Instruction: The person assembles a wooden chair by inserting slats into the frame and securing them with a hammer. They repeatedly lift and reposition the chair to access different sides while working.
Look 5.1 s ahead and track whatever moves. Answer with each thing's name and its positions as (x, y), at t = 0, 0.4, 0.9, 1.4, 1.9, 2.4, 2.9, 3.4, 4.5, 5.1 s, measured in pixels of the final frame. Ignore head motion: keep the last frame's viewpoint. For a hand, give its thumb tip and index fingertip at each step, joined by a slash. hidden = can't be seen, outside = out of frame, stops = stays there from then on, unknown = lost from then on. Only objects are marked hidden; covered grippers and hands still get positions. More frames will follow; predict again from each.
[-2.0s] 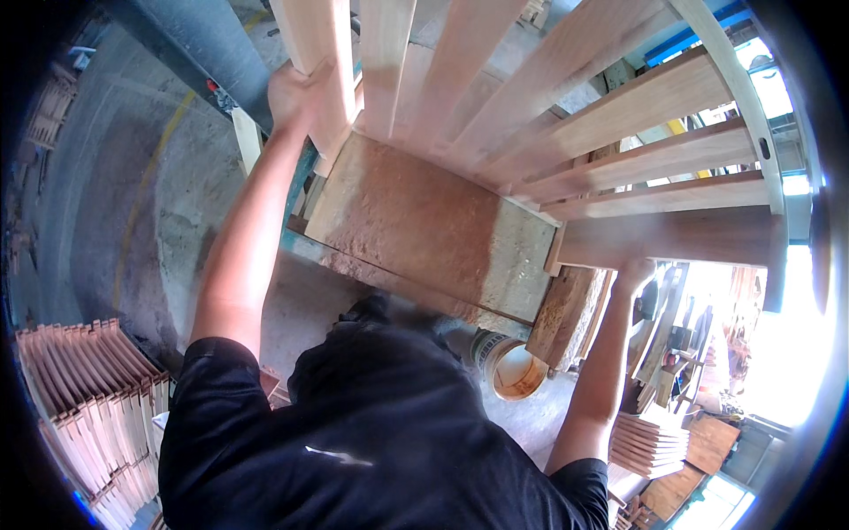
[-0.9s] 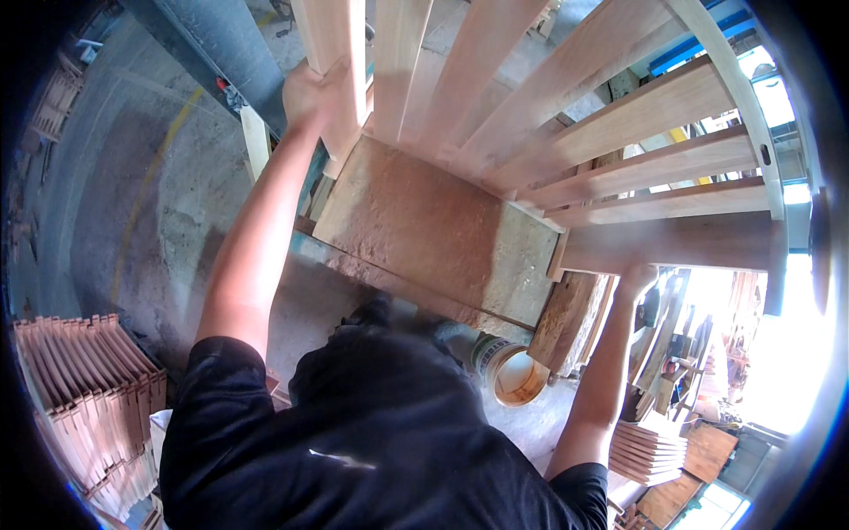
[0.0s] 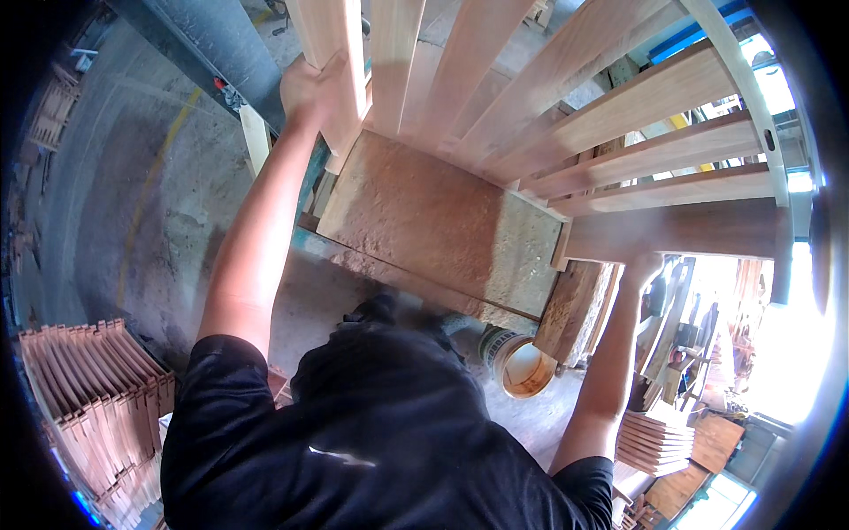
slatted wooden chair frame: (554, 83) (557, 85) (556, 86) (555, 87) (556, 90) (521, 99) (520, 99) (516, 101) (492, 49) (527, 100)
yellow toothbrush: hidden hidden hidden hidden hidden hidden hidden hidden (591, 292) (432, 231)
left hand: (345, 52)/(335, 52) (347, 53)/(337, 54) (349, 51)/(339, 54) (347, 51)/(340, 53) (346, 55)/(334, 56) (327, 50)/(316, 47) (335, 50)/(321, 49) (339, 49)/(329, 46) (312, 40)/(308, 41) (338, 56)/(326, 59)
right hand: (642, 233)/(644, 234) (643, 233)/(646, 233) (644, 232)/(649, 231) (643, 232)/(648, 231) (643, 236)/(643, 236) (637, 231)/(637, 230) (639, 229)/(638, 231) (640, 229)/(640, 230) (583, 316)/(580, 318) (446, 261)/(446, 254)

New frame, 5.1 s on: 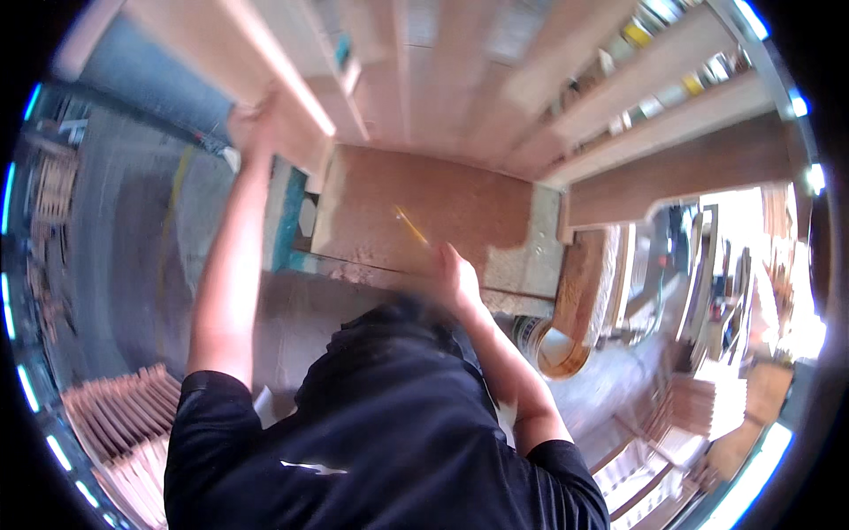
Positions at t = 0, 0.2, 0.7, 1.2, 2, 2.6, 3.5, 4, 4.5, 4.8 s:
slatted wooden chair frame: (478, 73) (461, 43) (407, 25) (460, 42) (478, 49) (481, 19) (511, 126) (547, 150) (524, 144) (537, 138)
yellow toothbrush: (417, 231) (362, 189) (364, 191) (366, 193) (627, 227) (650, 205) (671, 119) (690, 368) (623, 308) (628, 312)
left hand: (276, 89)/(269, 94) (283, 83)/(282, 90) (285, 86)/(282, 90) (277, 88)/(279, 112) (320, 110)/(300, 97) (289, 73)/(299, 82) (310, 79)/(298, 90) (518, 271)/(511, 164) (516, 274)/(519, 241) (520, 277)/(520, 241)
right hand: (436, 258)/(437, 251) (374, 206)/(374, 193) (340, 160)/(346, 140) (384, 209)/(391, 215) (614, 215)/(620, 226) (643, 191)/(646, 195) (675, 156)/(674, 171) (672, 390)/(669, 378) (604, 351)/(615, 340) (609, 347)/(620, 338)

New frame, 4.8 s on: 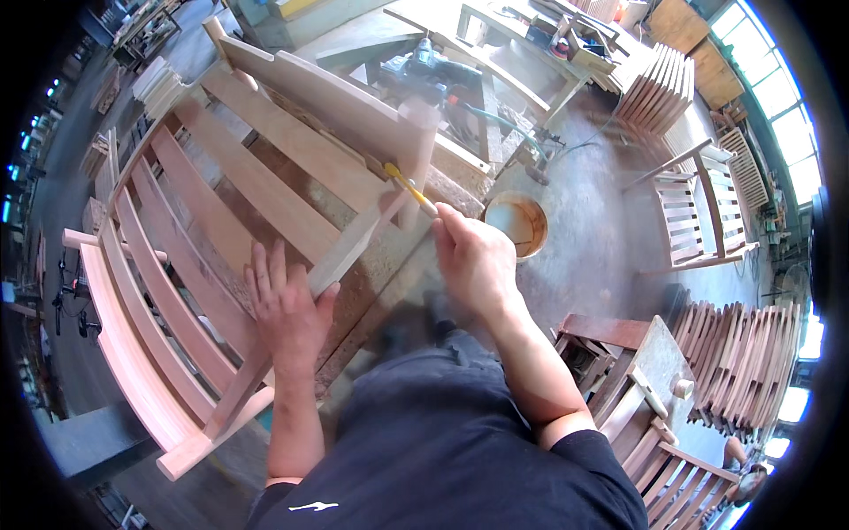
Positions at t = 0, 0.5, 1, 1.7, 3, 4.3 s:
slatted wooden chair frame: (223, 232) (229, 218) (236, 214) (241, 211) (238, 200) (176, 231)
yellow toothbrush: (415, 193) (463, 214) (425, 215) (433, 232) (484, 264) hidden
left hand: (332, 286)/(300, 274) (329, 287)/(300, 276) (326, 289)/(296, 275) (321, 289)/(291, 273) (314, 293)/(284, 276) (250, 370)/(195, 353)
right hand: (442, 228)/(442, 210) (482, 249)/(481, 232) (451, 248)/(448, 232) (454, 263)/(451, 247) (500, 286)/(498, 285) (515, 244)/(514, 249)

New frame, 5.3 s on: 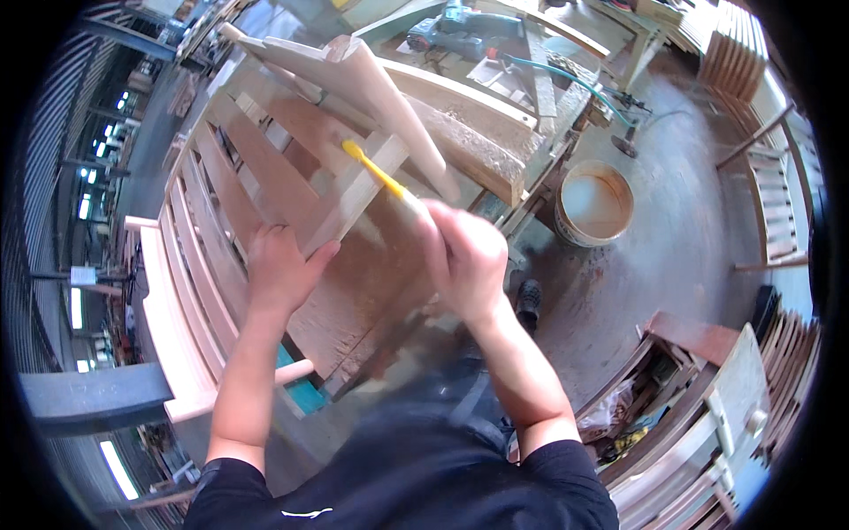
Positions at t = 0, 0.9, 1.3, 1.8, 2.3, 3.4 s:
slatted wooden chair frame: (259, 199) (230, 212) (230, 212) (208, 223) (157, 144) (139, 146)
yellow toothbrush: (385, 179) (437, 191) (465, 261) (464, 242) (276, 102) (232, 25)
left hand: (330, 247)/(296, 231) (330, 255)/(294, 226) (267, 325)/(241, 296) (241, 355)/(200, 306) (121, 256)/(98, 221) (102, 216)/(87, 200)
right hand: (425, 223)/(430, 210) (456, 228)/(454, 225) (483, 286)/(484, 286) (494, 270)/(490, 267) (298, 134)/(294, 131) (243, 56)/(244, 64)

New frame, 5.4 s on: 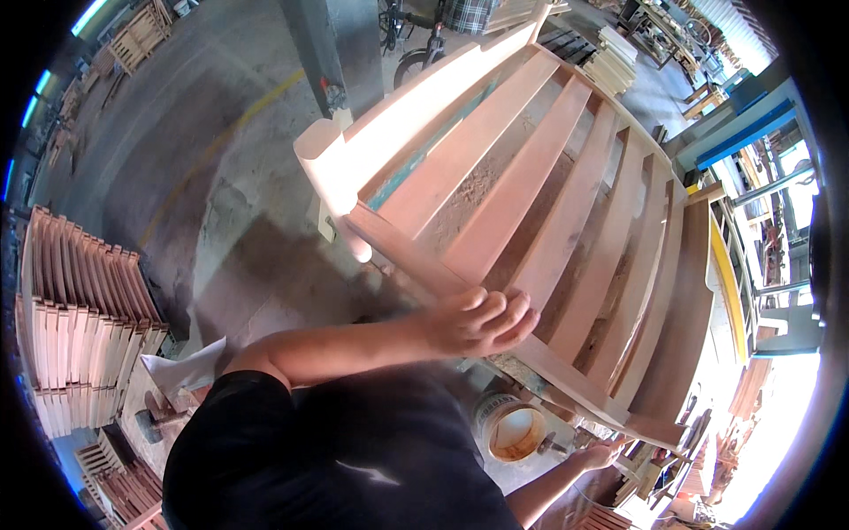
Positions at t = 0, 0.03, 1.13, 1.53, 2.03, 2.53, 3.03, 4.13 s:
slatted wooden chair frame: (564, 219) (565, 224) (545, 224) (552, 219) (554, 236) (577, 257) (612, 269) (587, 244)
left hand: (509, 325)/(531, 313) (507, 326)/(530, 315) (486, 337)/(517, 326) (481, 342)/(517, 325) (472, 328)/(507, 320) (465, 336)/(509, 312) (435, 18)/(415, 26) (508, 93)/(489, 86)
right hand: (625, 446)/(628, 439) (627, 449)/(635, 444) (371, 325)/(374, 286) (376, 335)/(375, 299) (665, 467)/(671, 459) (594, 389)/(595, 390) (658, 438)/(658, 415) (651, 435)/(653, 430)

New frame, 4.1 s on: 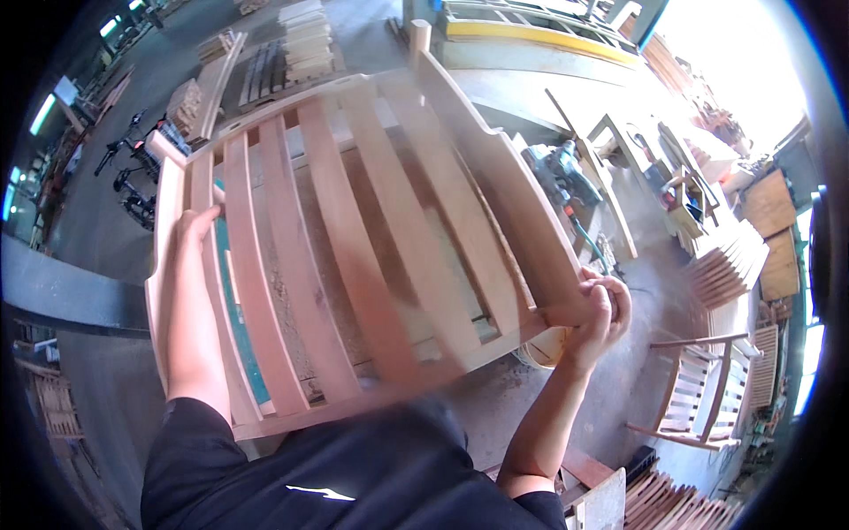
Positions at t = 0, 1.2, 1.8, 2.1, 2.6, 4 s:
slatted wooden chair frame: (352, 245) (693, 451) (750, 398) (740, 376) (721, 390) (660, 391)
left hand: (220, 206)/(211, 214) (504, 171)/(459, 120) (771, 284)/(761, 242) (774, 272)/(768, 251) (725, 299)/(720, 288) (617, 358)/(614, 355)
right hand: (602, 290)/(600, 281) (569, 465)/(576, 446) (609, 473)/(620, 455) (633, 460)/(634, 454) (623, 450)/(617, 445) (590, 411)/(583, 412)

